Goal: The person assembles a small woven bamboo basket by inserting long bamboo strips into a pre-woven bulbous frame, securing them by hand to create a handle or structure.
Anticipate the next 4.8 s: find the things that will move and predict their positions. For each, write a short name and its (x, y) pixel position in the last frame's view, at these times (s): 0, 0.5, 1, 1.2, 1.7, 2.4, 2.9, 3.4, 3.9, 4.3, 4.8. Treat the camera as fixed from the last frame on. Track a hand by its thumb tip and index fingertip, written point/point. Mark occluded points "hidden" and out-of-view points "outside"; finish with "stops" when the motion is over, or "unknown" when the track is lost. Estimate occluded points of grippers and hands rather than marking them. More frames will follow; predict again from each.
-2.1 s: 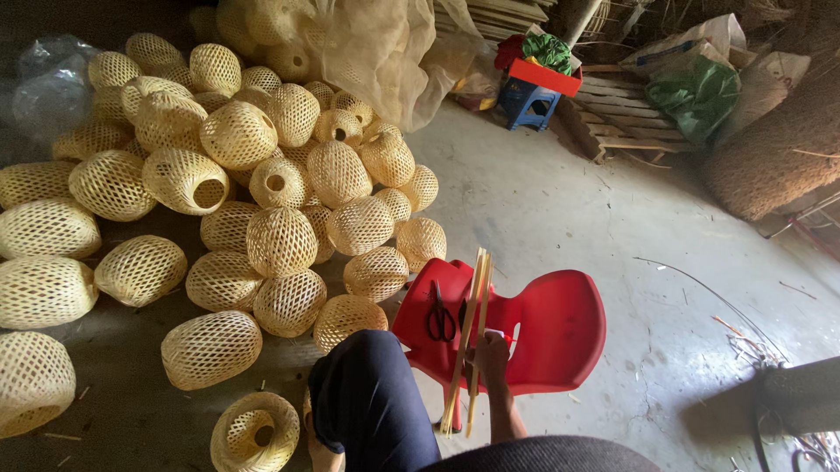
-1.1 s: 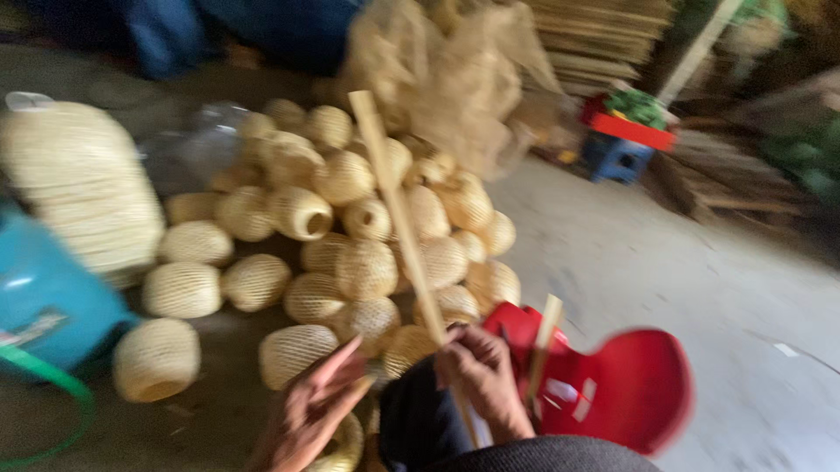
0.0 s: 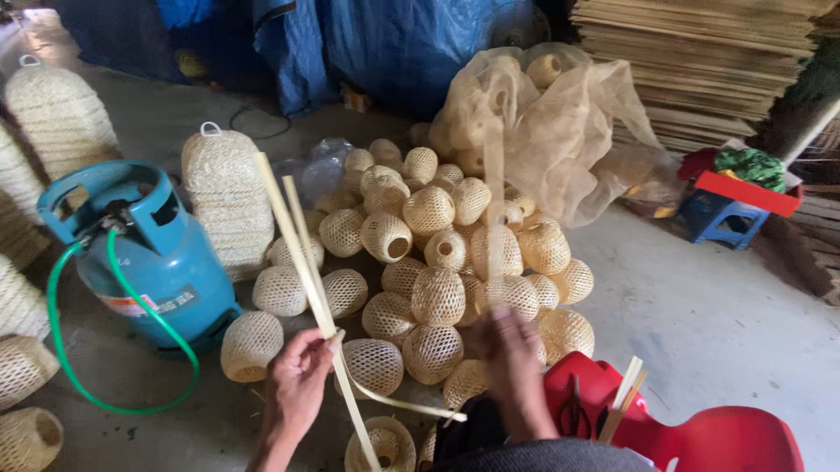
long bamboo strip: (322, 315) (325, 292) (318, 296) (305, 305) (321, 293) (318, 289) (332, 289) (300, 298) (197, 215) (318, 295) (321, 306)
thin split bamboo strips: (495, 249) (447, 277) (399, 306) (393, 313) (382, 309) (379, 305) (376, 311) (363, 313) (334, 298) (372, 286) (367, 296)
left hand: (335, 347)/(338, 335) (336, 325)/(338, 309) (335, 333)/(343, 325) (349, 342)/(359, 328) (357, 340)/(360, 328) (361, 343)/(366, 328) (364, 344)/(365, 328) (370, 341)/(362, 321) (244, 200)/(241, 206) (351, 332)/(351, 325) (372, 335)/(372, 338)
right hand: (499, 311)/(493, 323) (492, 319)/(484, 326) (387, 355)/(382, 359) (385, 359)/(379, 363) (380, 351)/(369, 357) (379, 354)/(370, 355) (381, 354)/(384, 350) (378, 362)/(380, 361) (382, 375)/(384, 368) (393, 342)/(390, 351) (382, 343)/(383, 346)

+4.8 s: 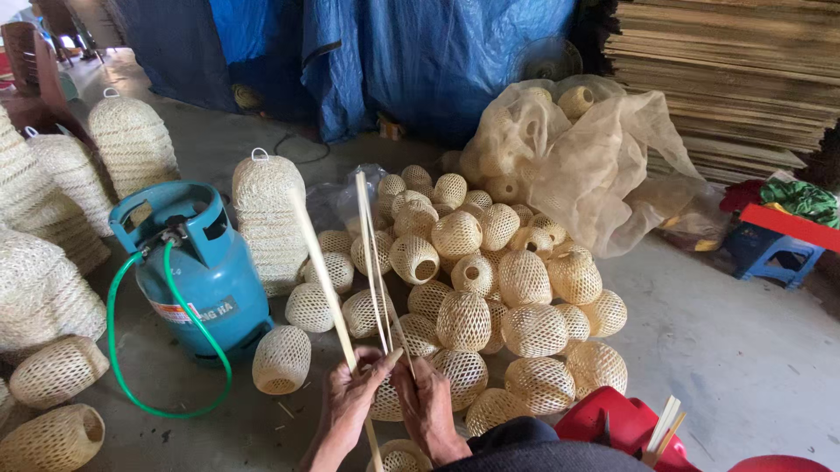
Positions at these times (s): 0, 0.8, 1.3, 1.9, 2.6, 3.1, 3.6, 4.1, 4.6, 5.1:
long bamboo strip: (341, 330) (325, 336) (243, 371) (175, 371) (345, 330) (303, 307) (303, 337) (345, 341) (411, 346) (407, 337)
thin split bamboo strips: (385, 321) (415, 343) (456, 331) (610, 311) (401, 330) (475, 311) outside outside outside outside
left hand: (389, 360)/(388, 364) (379, 354)/(382, 348) (305, 358)/(317, 354) (238, 334)/(238, 338) (397, 349)/(399, 348) (363, 342)/(368, 335) (323, 370)/(317, 367) unknown
right hand: (399, 369)/(399, 372) (418, 353)/(403, 362) (483, 317)/(470, 324) (593, 301)/(582, 303) (423, 336)/(409, 343) (484, 351)/(474, 349) (663, 457)/(655, 464) (637, 452)/(657, 456) (428, 404)/(420, 400) (420, 395)/(409, 393)

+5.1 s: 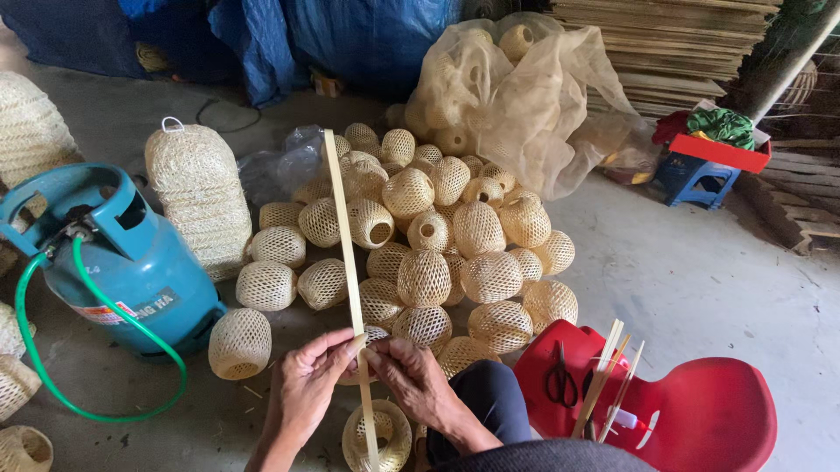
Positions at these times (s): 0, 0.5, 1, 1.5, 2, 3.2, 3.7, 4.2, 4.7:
long bamboo strip: (354, 302) (355, 298) (349, 299) (328, 308) (359, 298) (192, 262) (586, 364) (488, 343) (335, 310)
left hand: (351, 349)/(359, 331) (349, 349)/(356, 332) (350, 351)/(348, 338) (299, 279)/(303, 272) (277, 314)/(273, 320) (266, 296)/(264, 287) (342, 342)/(344, 325) (377, 342)/(383, 321) (345, 326)/(349, 310)
right hand: (373, 357)/(362, 358) (372, 358)/(363, 355) (367, 364)/(368, 356) (371, 372)/(367, 371) (385, 368)/(379, 370) (391, 355)/(384, 348) (567, 388)/(565, 407) (519, 357)/(499, 367) (370, 375)/(357, 361)

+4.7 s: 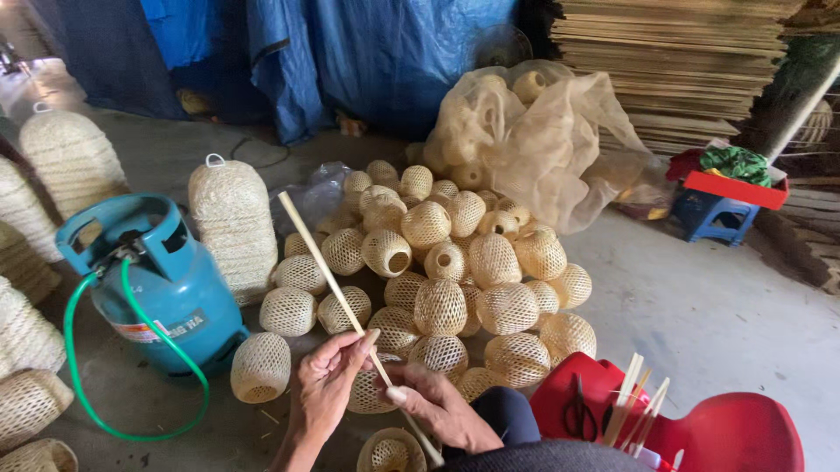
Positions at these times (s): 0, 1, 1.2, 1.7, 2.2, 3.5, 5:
long bamboo strip: (361, 333) (330, 379) (346, 381) (359, 376) (360, 377) (364, 374) (361, 358)
left hand: (369, 348)/(373, 334) (335, 347)/(337, 332) (350, 358)/(352, 342) (351, 359)/(346, 325) (353, 363)/(360, 339) (346, 359)/(350, 334) (358, 359)/(352, 333)
right hand: (394, 396)/(380, 383) (377, 342)/(367, 334) (372, 327)/(362, 323) (372, 345)/(361, 345) (376, 351)/(364, 353) (372, 366)/(362, 362) (371, 370)/(357, 371)

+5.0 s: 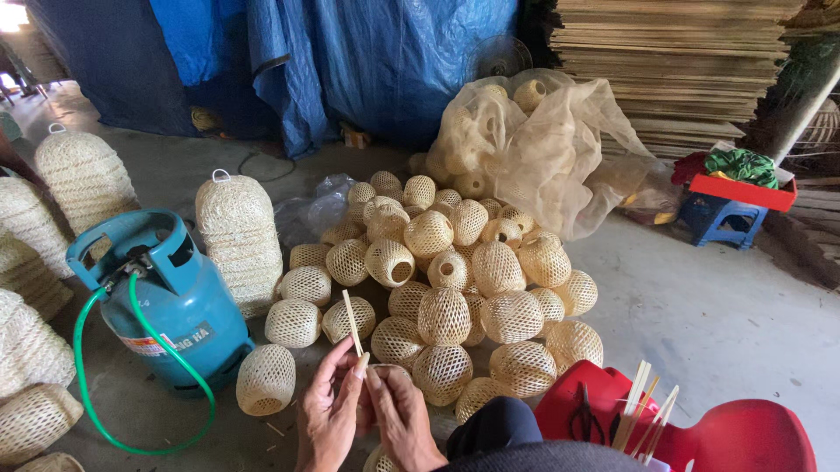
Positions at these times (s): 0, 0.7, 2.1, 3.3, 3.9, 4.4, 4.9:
long bamboo strip: (364, 367) (371, 362) (187, 360) (198, 297) (265, 303) (270, 299) (318, 324)
thin bamboo sliver: hidden hidden (647, 287) (665, 385) stops
left hand: (361, 368)/(355, 342) (356, 350)/(353, 343) (26, 372)/(26, 378) (152, 262)/(150, 268) (198, 243)/(194, 243) (204, 243)/(197, 242) (262, 262)/(254, 253)
right hand: (373, 378)/(360, 380) (381, 365)/(372, 383) (645, 299)/(645, 297) (410, 356)/(408, 369) (409, 418)/(397, 425) (417, 415)/(411, 398) (368, 370)/(355, 373)

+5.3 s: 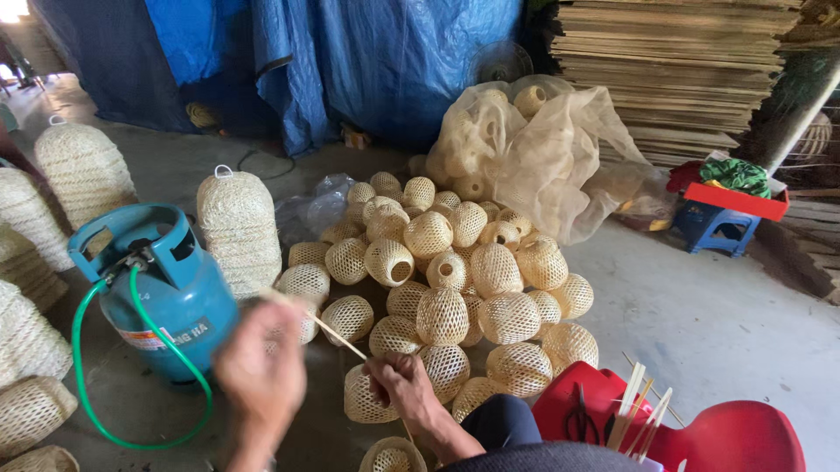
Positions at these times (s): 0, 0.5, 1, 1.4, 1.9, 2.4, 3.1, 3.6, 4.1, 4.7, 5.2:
long bamboo strip: (361, 357) (328, 356) (325, 397) (306, 419) (436, 366) (467, 394) (544, 442) (514, 439) (515, 384) (422, 388) (409, 399)
bulbous woven bamboo basket: hidden hidden hidden hidden hidden hidden hidden hidden (382, 366) (331, 361) (327, 367)
left hand: (299, 313)/(297, 305) (273, 368)/(269, 371) (215, 368)/(209, 366) (235, 386)/(227, 382) (416, 351)/(415, 351) (447, 374)/(440, 366) outside/(374, 462) (404, 454)/(389, 442) (381, 416)/(357, 390) (337, 434)/(308, 401) (331, 445)/(316, 392)
right hand: (374, 361)/(365, 376) (390, 367)/(378, 360) (371, 382)/(371, 396) (443, 331)/(443, 331) (504, 377)/(501, 347) (470, 420)/(471, 399) (521, 414)/(524, 414) (517, 441)/(519, 434) (502, 370)/(502, 374) (410, 353)/(390, 339) (401, 361)/(381, 340)

